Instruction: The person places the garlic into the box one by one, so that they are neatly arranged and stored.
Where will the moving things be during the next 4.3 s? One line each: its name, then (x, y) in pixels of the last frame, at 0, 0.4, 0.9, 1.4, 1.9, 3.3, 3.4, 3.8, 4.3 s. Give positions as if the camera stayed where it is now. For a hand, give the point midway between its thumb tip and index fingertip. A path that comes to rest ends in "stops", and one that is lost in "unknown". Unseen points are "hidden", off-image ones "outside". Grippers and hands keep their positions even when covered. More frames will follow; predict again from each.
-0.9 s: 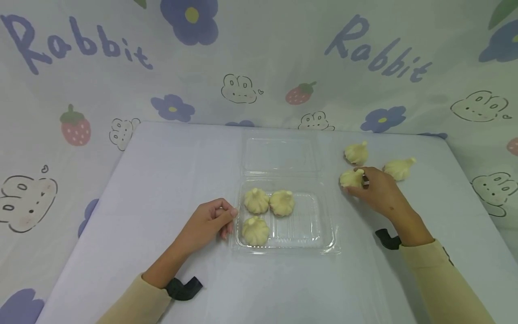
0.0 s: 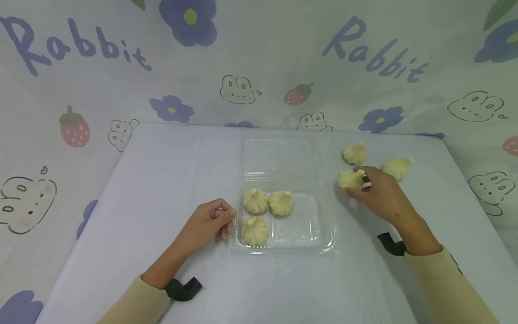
garlic bulb: (350, 180) (346, 180) (329, 191) (307, 209) (292, 222) (281, 230) stops
right hand: (347, 179) (342, 180) (325, 193) (302, 212) (289, 232) (276, 235) (276, 232) (278, 231) (282, 231)

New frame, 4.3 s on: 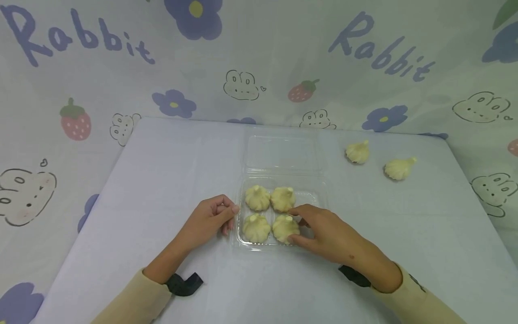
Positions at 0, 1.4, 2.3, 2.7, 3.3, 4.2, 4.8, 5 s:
right hand: (285, 229) (315, 213) (370, 179) (394, 166) (411, 161) (406, 162) stops

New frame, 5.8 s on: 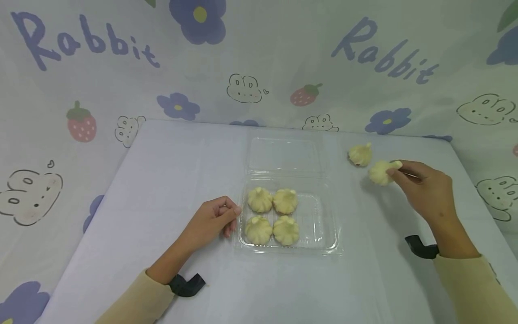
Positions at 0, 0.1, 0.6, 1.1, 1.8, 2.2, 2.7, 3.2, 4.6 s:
garlic bulb: (382, 173) (377, 173) (351, 179) (325, 192) (310, 202) stops
right hand: (392, 167) (387, 167) (358, 177) (327, 189) (310, 199) (309, 200) (309, 200) (310, 200) (355, 166)

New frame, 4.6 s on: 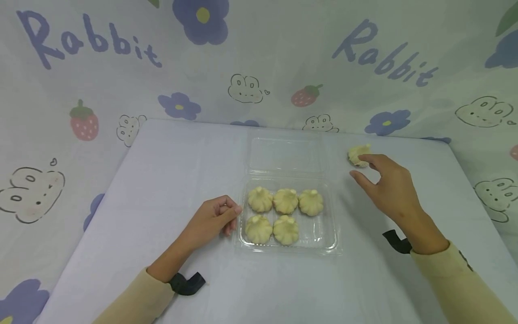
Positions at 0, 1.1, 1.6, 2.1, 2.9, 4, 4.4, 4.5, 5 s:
garlic bulb: (359, 156) (359, 156) (359, 155) (359, 156) (359, 155) (363, 156) (363, 159) (362, 159) (346, 179)
right hand: (355, 166) (363, 146) (361, 148) (362, 148) (362, 147) (368, 149) (369, 151) (368, 153) (351, 178)

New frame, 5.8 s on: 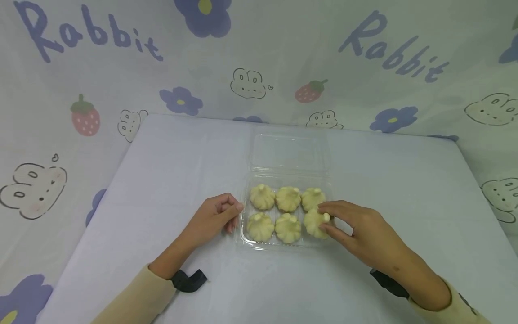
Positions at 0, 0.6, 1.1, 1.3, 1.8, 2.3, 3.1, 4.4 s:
left hand: (236, 213) (235, 213) (236, 213) (236, 213) (235, 212) (229, 200) (234, 145) (242, 147)
right hand: (316, 221) (313, 223) (309, 228) (310, 228) (311, 228) (317, 221) (335, 166) (329, 150)

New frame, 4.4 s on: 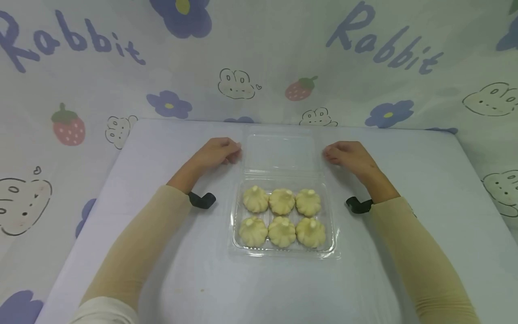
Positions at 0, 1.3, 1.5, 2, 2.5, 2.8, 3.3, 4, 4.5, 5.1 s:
clear plastic box's hinged lid: (282, 151) (280, 148) (280, 145) (282, 138) (284, 138) (285, 140) (286, 150) (289, 171) (288, 189) (284, 203)
left hand: (233, 149) (233, 146) (232, 142) (230, 140) (228, 143) (226, 147) (224, 157) (221, 177) (219, 189) (220, 201)
right hand: (322, 149) (319, 146) (320, 144) (325, 143) (332, 146) (335, 149) (341, 162) (346, 185) (346, 196) (340, 203)

